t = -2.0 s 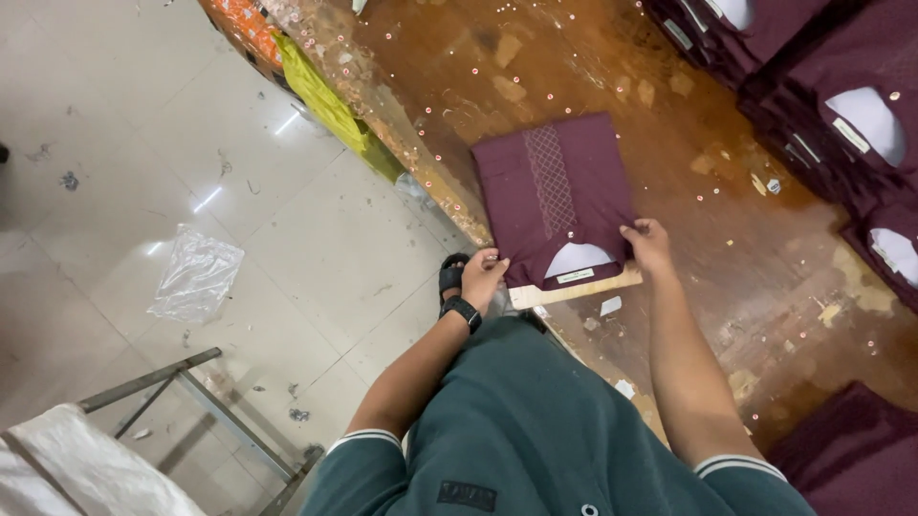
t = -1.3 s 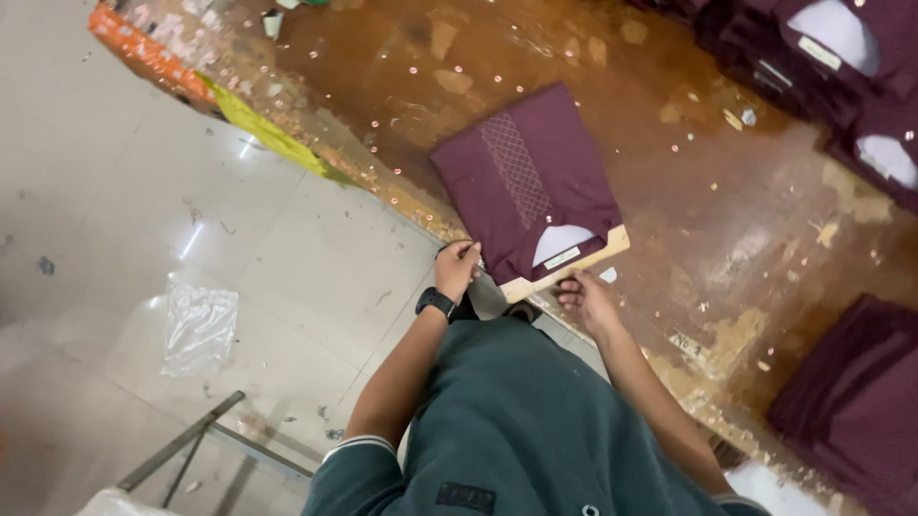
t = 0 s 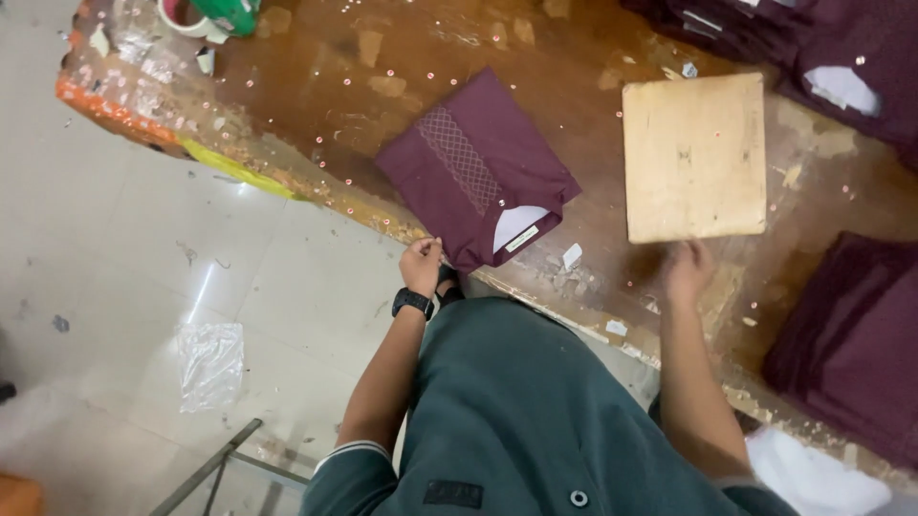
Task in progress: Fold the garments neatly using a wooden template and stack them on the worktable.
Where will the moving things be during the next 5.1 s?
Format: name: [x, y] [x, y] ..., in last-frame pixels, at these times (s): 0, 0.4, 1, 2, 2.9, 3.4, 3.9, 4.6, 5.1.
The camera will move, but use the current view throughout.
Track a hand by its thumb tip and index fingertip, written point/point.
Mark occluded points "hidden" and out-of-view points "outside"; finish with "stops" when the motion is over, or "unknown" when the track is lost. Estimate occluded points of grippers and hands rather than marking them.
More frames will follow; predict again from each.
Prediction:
maroon shirt with patterned placket: [478, 169] [469, 175] [545, 228] [533, 237] [678, 275] outside outside outside outside
left hand: [436, 240]/[436, 242] [438, 245]/[434, 247] [471, 248]/[466, 247] [466, 242]/[465, 230] [607, 279]/[616, 254] [905, 266]/[917, 233] outside outside outside
right hand: [681, 242]/[682, 238] [551, 166]/[560, 153] [587, 270]/[588, 261] [567, 271]/[580, 243] [709, 305]/[722, 278] outside outside outside outside

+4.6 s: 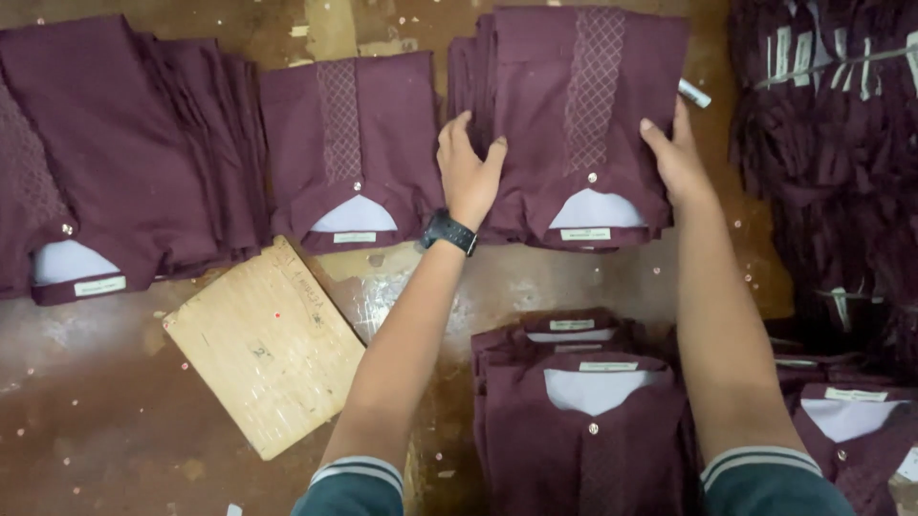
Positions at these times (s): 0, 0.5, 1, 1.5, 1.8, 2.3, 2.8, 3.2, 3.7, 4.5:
maroon shirt with patterned placket: [585, 122] [555, 120] [396, 218] [248, 278] stops
left hand: [499, 140]/[469, 114] [469, 117]/[453, 123] [344, 227]/[335, 221] outside outside outside outside outside outside outside
right hand: [645, 123]/[671, 88] [600, 112]/[634, 69] [441, 205]/[470, 157] outside outside outside outside outside outside outside

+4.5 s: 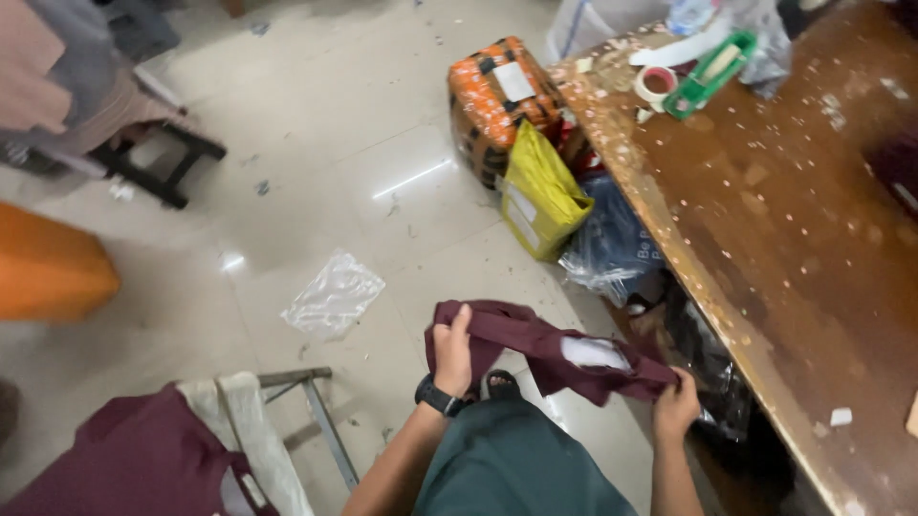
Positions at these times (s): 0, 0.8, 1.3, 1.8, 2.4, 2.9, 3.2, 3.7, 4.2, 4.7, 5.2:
square wooden folding board: [912, 416] [912, 416] [912, 416] [912, 416] [912, 416] [912, 416] [912, 416] [912, 416] outside outside [856, 317]
maroon shirt with patterned placket: [545, 351] [794, 437] [894, 514] outside [801, 275] [816, 307] [817, 326] stops
left hand: [465, 308]/[470, 330] [729, 267]/[738, 267] outside [886, 393]/[847, 388] [754, 188]/[758, 176] [831, 197]/[843, 184] [791, 202]/[801, 187] [795, 208]/[801, 192] [837, 305]/[848, 290] [839, 304]/[855, 287] [803, 212]/[802, 216]
right hand: [675, 386]/[673, 370] outside outside outside [859, 284]/[888, 276] outside [866, 341]/[891, 351] outside outside outside outside

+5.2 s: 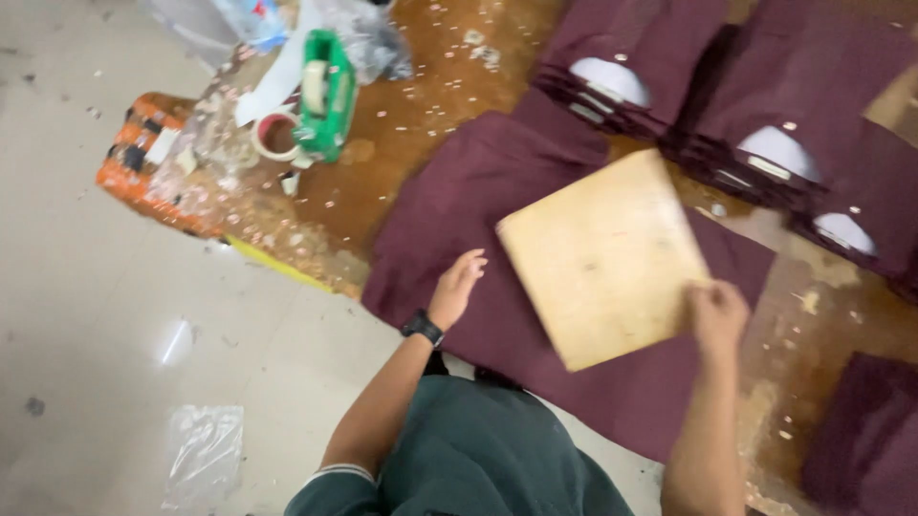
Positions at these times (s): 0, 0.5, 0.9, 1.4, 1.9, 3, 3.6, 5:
square wooden folding board: [607, 261] [437, 244] [442, 236] [440, 222] stops
maroon shirt with patterned placket: [524, 308] [524, 308] [524, 308] [524, 308] [524, 308] [524, 308] [524, 308] [577, 295]
left hand: [471, 264]/[481, 253] [360, 261]/[345, 250] [364, 253]/[357, 239] [336, 288]/[336, 284] [383, 361]/[383, 353] [497, 307]/[510, 283] [520, 305]/[530, 287] [454, 247]/[456, 245]
right hand: [693, 288]/[695, 292] [504, 218]/[513, 209] [536, 318]/[549, 303] [619, 443]/[612, 448] [609, 436]/[603, 415] [561, 354]/[588, 339] [678, 394]/[700, 400] [716, 374]/[719, 360]

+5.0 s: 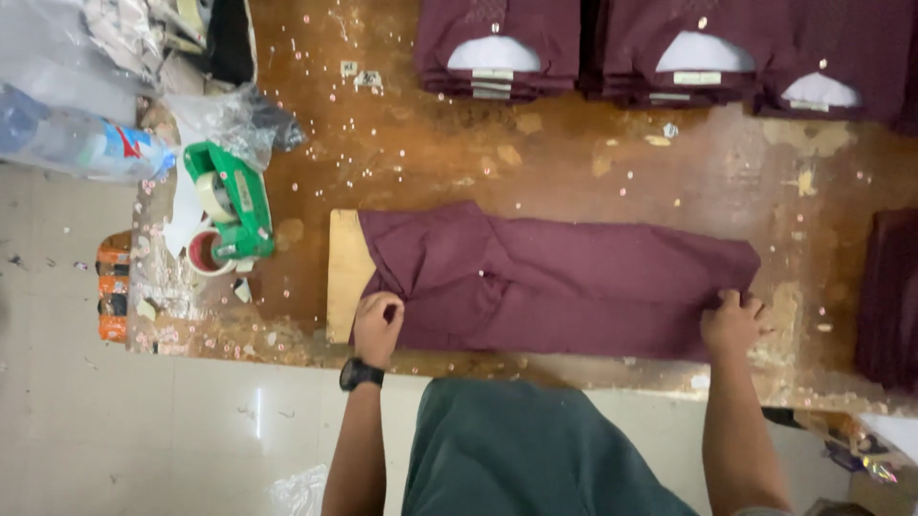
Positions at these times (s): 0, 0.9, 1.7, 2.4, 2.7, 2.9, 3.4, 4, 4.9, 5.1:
maroon shirt with patterned placket: [552, 284] [540, 306] [553, 299] [545, 291] [545, 291] [545, 291] [527, 297] [506, 308] [423, 307] [411, 297]
left hand: [399, 307]/[400, 304] [486, 302]/[485, 278] [540, 314]/[534, 297] [707, 320]/[717, 301] [740, 368]/[734, 331] [732, 388]/[742, 343] [679, 350]/[671, 338] [574, 363]/[542, 360] [427, 360]/[420, 346] [359, 354]/[359, 353]
right hand: [720, 313]/[720, 295] [608, 381]/[620, 364] [685, 277]/[699, 258] [793, 314]/[805, 292] [727, 301]/[721, 276] [743, 284]/[738, 262] [694, 252]/[689, 235] [666, 318]/[635, 309] [411, 309]/[413, 299] [344, 295]/[334, 286]

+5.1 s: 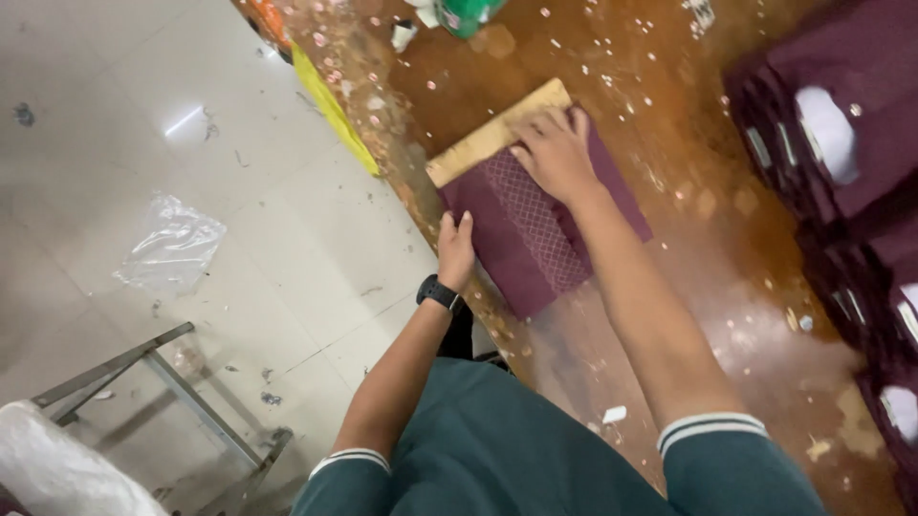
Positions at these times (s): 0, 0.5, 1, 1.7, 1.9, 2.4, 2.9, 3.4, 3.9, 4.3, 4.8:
square wooden folding board: [495, 135] [504, 123] [581, 339] [570, 358] [570, 358] [557, 357] [552, 359] [578, 353] [574, 394] [653, 443] [733, 373]
maroon shirt with patterned placket: [542, 215] [533, 199] [569, 252] [561, 255] [561, 251] [555, 259] [562, 254] [582, 267] [584, 263] [589, 270] [566, 253]
left hand: [471, 210]/[453, 206] [463, 196]/[446, 199] [490, 324]/[503, 313] [501, 320]/[490, 302] [503, 320]/[491, 301] [493, 314]/[487, 297] [495, 313]/[485, 288] [571, 248]/[591, 218] [572, 255]/[591, 227] [587, 318]/[602, 290] [507, 292]/[481, 274]
right hand: [518, 151]/[515, 133] [589, 146]/[602, 134] [668, 295]/[656, 274] [634, 290]/[639, 285] [625, 298]/[633, 290] [647, 190]/[647, 188] [638, 293]/[653, 288] [578, 364]/[566, 359] [583, 463]/[580, 460] [641, 507]/[643, 508] [648, 349]/[670, 338]

